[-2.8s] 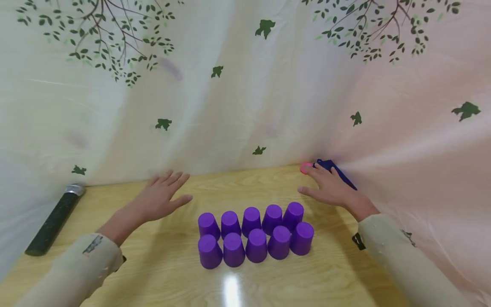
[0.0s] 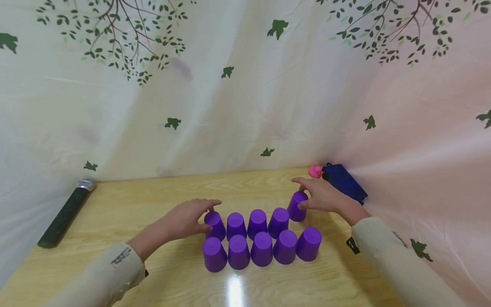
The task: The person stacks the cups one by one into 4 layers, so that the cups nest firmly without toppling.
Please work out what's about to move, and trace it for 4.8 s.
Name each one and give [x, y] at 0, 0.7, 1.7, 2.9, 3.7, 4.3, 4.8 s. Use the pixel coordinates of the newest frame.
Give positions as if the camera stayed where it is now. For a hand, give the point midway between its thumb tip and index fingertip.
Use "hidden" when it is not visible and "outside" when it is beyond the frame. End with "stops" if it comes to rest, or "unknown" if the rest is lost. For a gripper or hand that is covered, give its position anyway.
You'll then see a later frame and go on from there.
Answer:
purple plastic cup: [298, 206] [286, 199] [278, 196] [267, 194] [264, 194] stops
purple plastic cup: [215, 225] [214, 210] [232, 199] [233, 196] [239, 195] [241, 196] hidden
left hand: [217, 215] [217, 197] [235, 188] [238, 184] [243, 183] [246, 184] unknown
right hand: [296, 193] [283, 186] [276, 184] [265, 181] [261, 180] stops

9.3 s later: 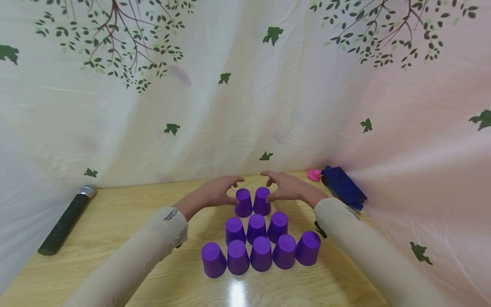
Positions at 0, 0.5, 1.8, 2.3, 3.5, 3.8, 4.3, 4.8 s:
purple plastic cup: [278, 225] [278, 225] [278, 225] [278, 225] [286, 216] [289, 207] [290, 200] [285, 199]
left hand: [242, 191] [228, 194] [234, 221] [237, 222] [242, 225] stops
right hand: [263, 187] [278, 185] [278, 212] [275, 214] [284, 202] [289, 193] [290, 185] [286, 185]

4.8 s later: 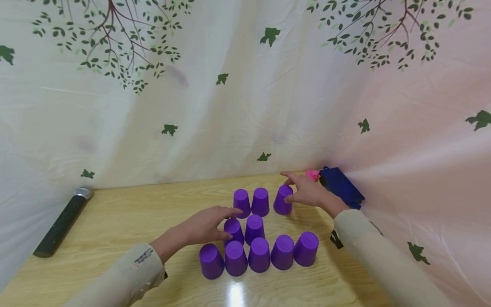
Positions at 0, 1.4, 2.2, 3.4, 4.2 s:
purple plastic cup: [233, 230] [232, 230] [233, 230] [233, 230] [225, 218]
left hand: [239, 225] [238, 225] [238, 224] [238, 224] [228, 206]

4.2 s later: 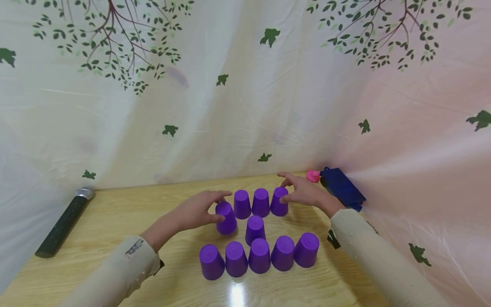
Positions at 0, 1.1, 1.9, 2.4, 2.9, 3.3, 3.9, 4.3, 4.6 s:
purple plastic cup: [226, 218] [221, 207] stops
left hand: [229, 206] [224, 194] stops

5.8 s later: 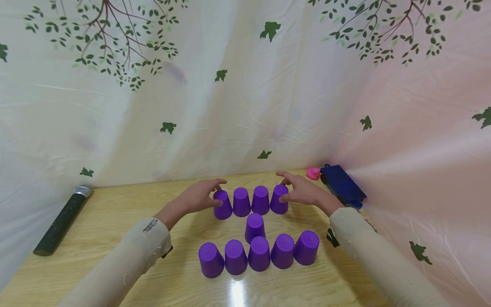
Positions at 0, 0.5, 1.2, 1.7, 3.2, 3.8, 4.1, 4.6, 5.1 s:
left hand: [226, 193] [223, 192] [210, 202] [210, 218] [215, 248] stops
right hand: [278, 187] [279, 187] [278, 187] [264, 199] [249, 218] [249, 218] [250, 218] [250, 218] [252, 206]

